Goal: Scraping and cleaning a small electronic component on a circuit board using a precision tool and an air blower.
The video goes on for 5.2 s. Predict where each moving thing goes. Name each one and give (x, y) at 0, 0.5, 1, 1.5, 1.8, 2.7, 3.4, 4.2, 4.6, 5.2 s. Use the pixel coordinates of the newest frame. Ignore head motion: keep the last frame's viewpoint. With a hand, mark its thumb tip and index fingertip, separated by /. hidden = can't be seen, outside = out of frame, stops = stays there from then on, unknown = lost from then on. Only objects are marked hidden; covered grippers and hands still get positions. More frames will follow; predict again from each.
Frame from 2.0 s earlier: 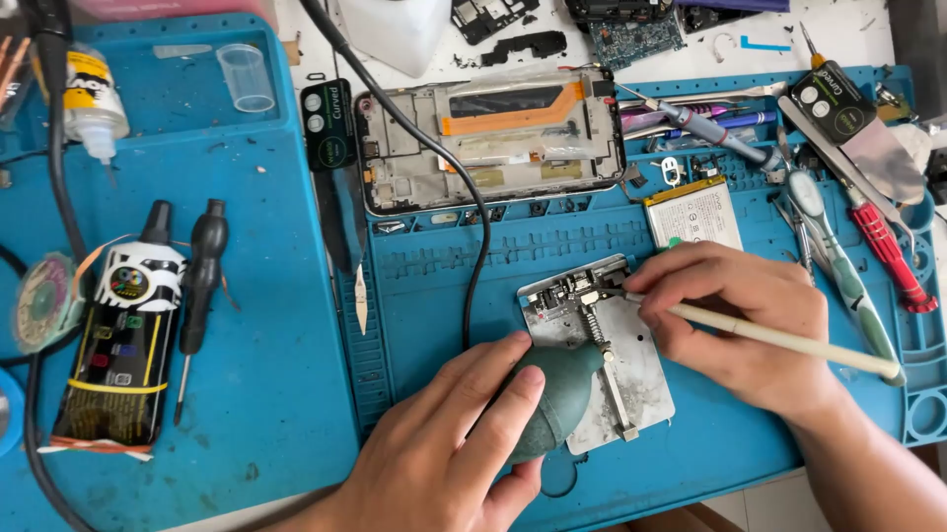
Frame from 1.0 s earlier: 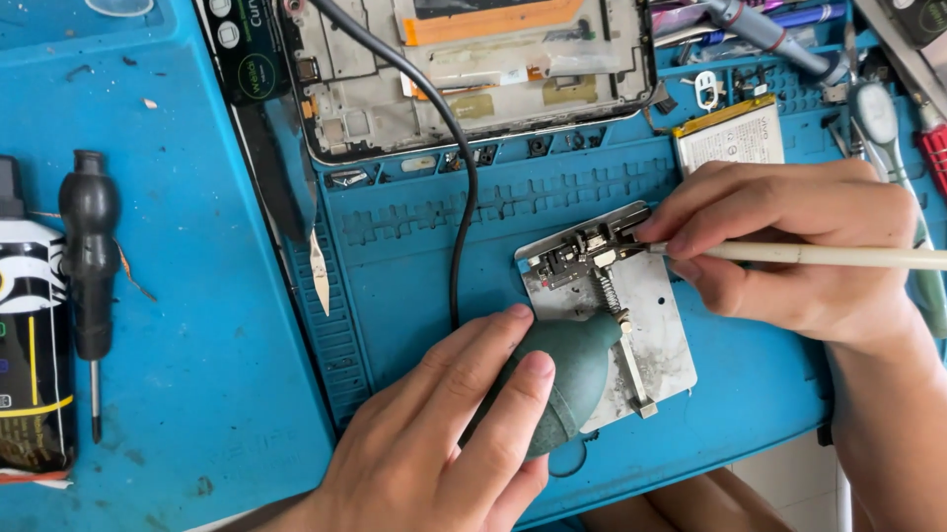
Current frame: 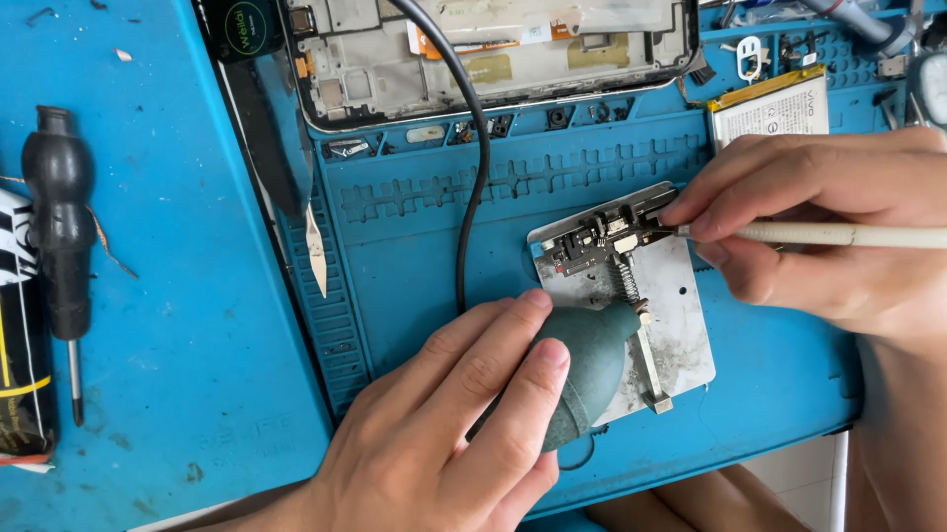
cream-handled precision scalpel: (821, 233) (820, 215) (822, 217) (822, 222) (823, 224) (820, 227) (824, 219) (824, 222) (825, 219) (828, 215)
left hand: (549, 421)/(561, 356) (552, 433)/(559, 358) (550, 434)/(557, 360) (553, 435)/(560, 359) (551, 430)/(559, 360) (552, 431)/(556, 357) (552, 433)/(560, 359) (547, 427)/(559, 358) (553, 435)/(559, 356) (555, 441)/(561, 352)

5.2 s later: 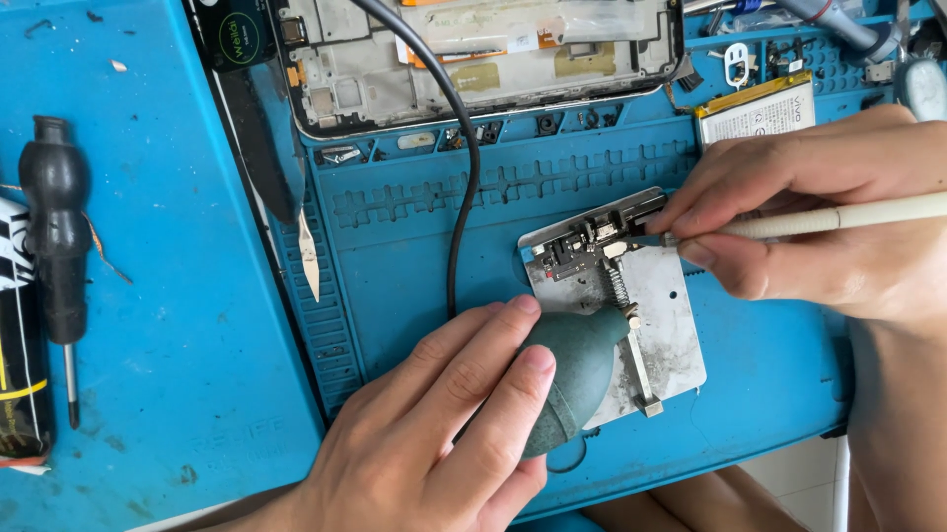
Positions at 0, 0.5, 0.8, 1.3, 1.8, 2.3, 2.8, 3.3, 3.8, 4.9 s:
left hand: (546, 443)/(548, 355) (545, 436)/(547, 362) (542, 434)/(547, 361) (543, 436)/(546, 360) (542, 434)/(547, 361) (543, 429)/(546, 360) (543, 436)/(545, 358) (544, 436)/(547, 361) (532, 425)/(549, 360) (539, 434)/(549, 360)
right hand: (672, 248)/(682, 227) (676, 252)/(685, 225) (677, 256)/(684, 229) (670, 255)/(676, 230) (675, 256)/(682, 229) (667, 250)/(676, 229) (660, 262)/(656, 230) (665, 253)/(674, 231) (667, 257)/(666, 231) (670, 258)/(675, 242)

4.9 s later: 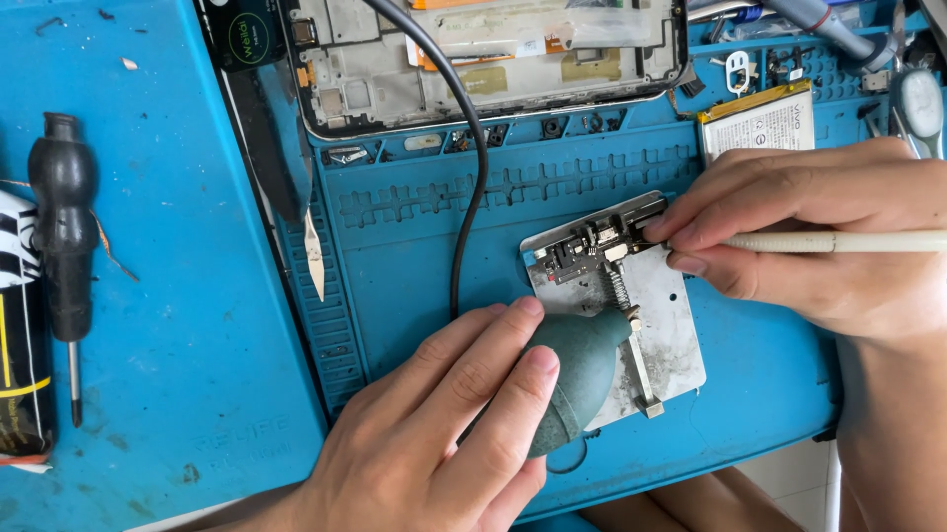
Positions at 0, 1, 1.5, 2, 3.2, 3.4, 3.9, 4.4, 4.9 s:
cream-handled precision scalpel: (808, 242) (814, 241) (811, 244) (798, 252) (814, 254) (816, 256) (818, 256) (837, 232) (900, 198)
left hand: (539, 435)/(551, 361) (540, 435)/(551, 361) (542, 437)/(552, 362) (544, 388)/(555, 349) (533, 421)/(555, 357) (531, 418)/(555, 357) (532, 422)/(556, 355) (535, 429)/(558, 354) (546, 451)/(541, 372)
right hand: (671, 261)/(675, 245) (675, 258)/(678, 238) (673, 259)/(676, 239) (666, 272)/(654, 246) (667, 264)/(673, 250) (667, 252)/(673, 250) (669, 252)/(674, 250) (695, 256)/(704, 232) outside/(766, 228)

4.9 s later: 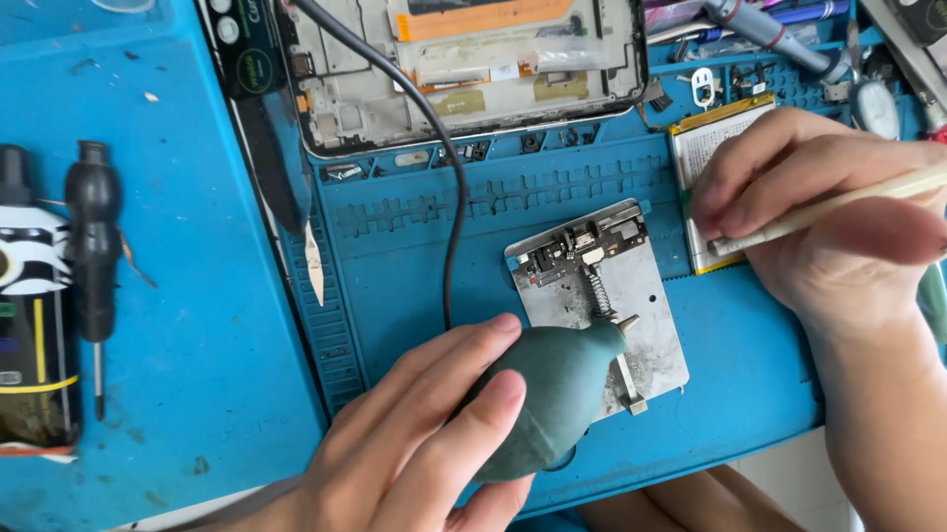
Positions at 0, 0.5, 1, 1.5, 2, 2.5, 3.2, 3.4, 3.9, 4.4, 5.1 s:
green rubber air blower: (536, 399) (492, 380) (491, 348) (490, 363) (486, 365) (498, 362) (489, 367) stops
cream-handled precision scalpel: (836, 208) (933, 240) (919, 262) (854, 297) (818, 298) (798, 292) stops
left hand: (529, 449)/(515, 371) (518, 415)/(485, 350) (505, 389)/(473, 309) (516, 384)/(472, 328) (505, 383)/(470, 340) (535, 393)/(479, 327) (530, 411)/(469, 326) (531, 412)/(470, 326) (529, 411)/(471, 325) (533, 411)/(471, 325) (534, 417)/(472, 330)
right hand: (913, 234)/(730, 238) (810, 219)/(704, 223) (790, 247)/(704, 257) (723, 295)/(679, 280) (701, 296)/(668, 275) (689, 297)/(655, 283) (692, 288)/(657, 279) (686, 286)/(652, 283) (688, 289)/(656, 281) (692, 294)/(657, 282) (688, 282)/(656, 285)

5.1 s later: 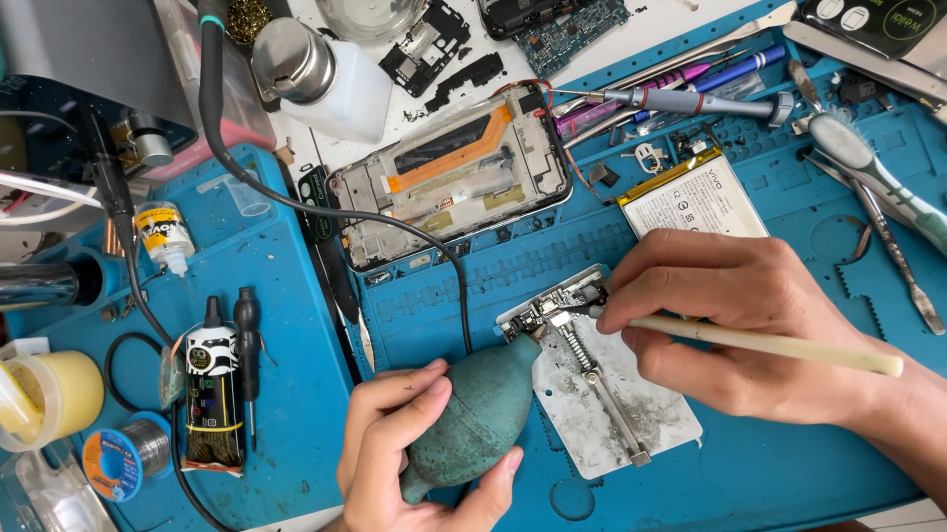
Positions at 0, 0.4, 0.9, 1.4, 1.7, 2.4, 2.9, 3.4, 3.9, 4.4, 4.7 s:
cream-handled precision scalpel: (740, 338) (744, 335) (732, 348) (740, 344) (738, 335) (740, 333) (732, 359) (736, 365) (727, 393) (733, 374) (718, 386)
left hand: (516, 455)/(450, 382) (517, 453)/(452, 381) (518, 453)/(452, 381) (516, 455)/(452, 381) (519, 452)/(452, 381) (511, 438)/(449, 373) stops
right hand: (628, 333)/(599, 337) (629, 333)/(602, 335) (626, 341)/(595, 343) (632, 334)/(600, 341) (632, 331)/(600, 333) (629, 336)/(600, 331) (621, 335)/(597, 342) (624, 333)/(604, 345) (620, 342)/(601, 343) (618, 341)/(597, 341) (609, 358)/(589, 348)

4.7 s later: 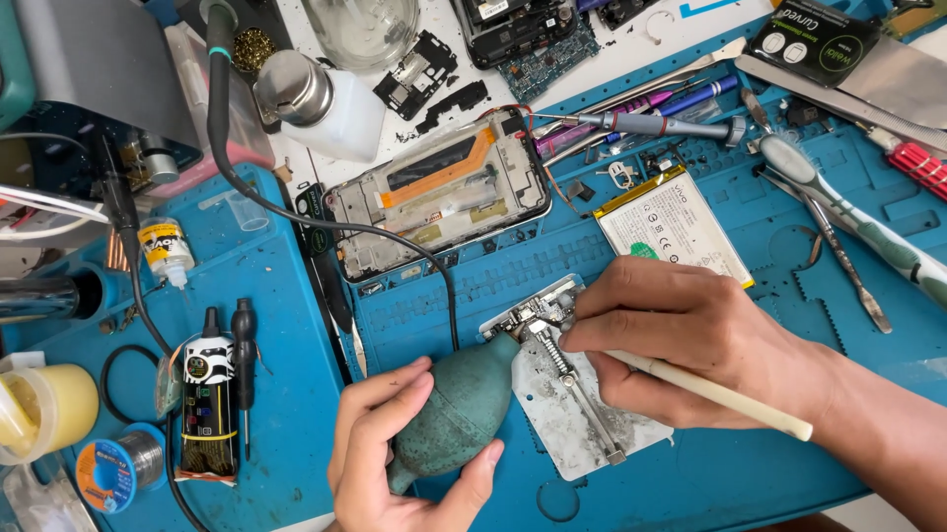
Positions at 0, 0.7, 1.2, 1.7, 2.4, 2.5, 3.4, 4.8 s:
cream-handled precision scalpel: (682, 380) (677, 380) (675, 385) (684, 384) (667, 409) (664, 417) (651, 431) (672, 395)
right hand: (584, 358)/(567, 348) (579, 354)/(559, 346) (580, 366)/(560, 351) (585, 365)/(564, 351) (578, 376)/(566, 346) (576, 376)/(568, 350) (569, 388)/(559, 357) (576, 371)/(554, 346)

